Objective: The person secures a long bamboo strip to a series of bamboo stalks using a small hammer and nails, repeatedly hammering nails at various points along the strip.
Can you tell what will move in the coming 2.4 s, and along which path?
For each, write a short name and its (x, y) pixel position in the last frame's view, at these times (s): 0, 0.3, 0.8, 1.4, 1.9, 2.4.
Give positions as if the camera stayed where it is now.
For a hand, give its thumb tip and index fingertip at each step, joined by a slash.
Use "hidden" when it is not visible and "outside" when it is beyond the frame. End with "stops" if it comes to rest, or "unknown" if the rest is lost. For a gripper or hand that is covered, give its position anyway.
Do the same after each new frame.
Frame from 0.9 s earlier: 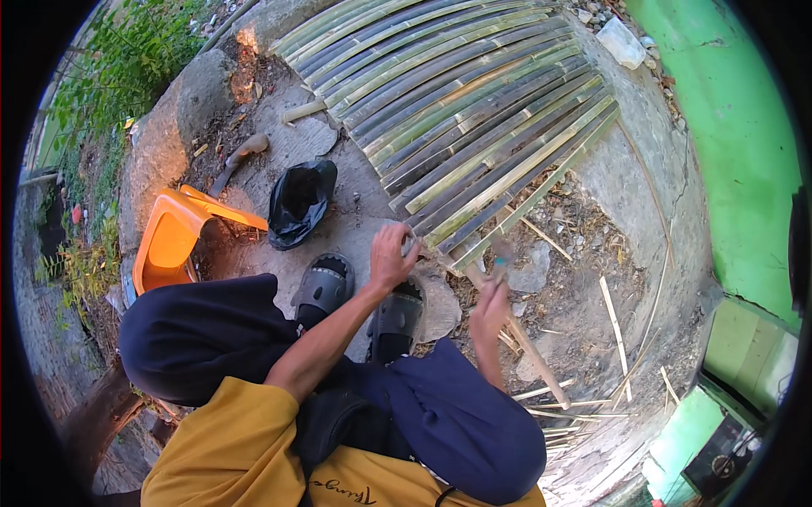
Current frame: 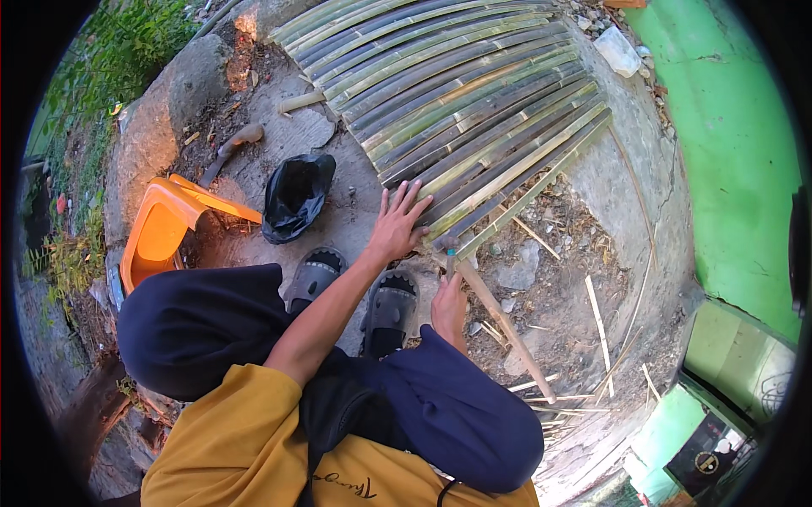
small hammer with teal band: (450, 260) (453, 256) (484, 254) (478, 257) (456, 256) (458, 255)
left hand: (426, 228)/(432, 194) (428, 228)/(433, 192) (436, 243)/(435, 200) (443, 247)/(440, 239) (443, 246)/(433, 234) (442, 249)/(433, 241)
right hand: (445, 274)/(451, 273) (444, 273)/(452, 273) (474, 268)/(477, 271) (472, 271)/(472, 274) (454, 273)/(459, 269) (452, 272)/(457, 272)

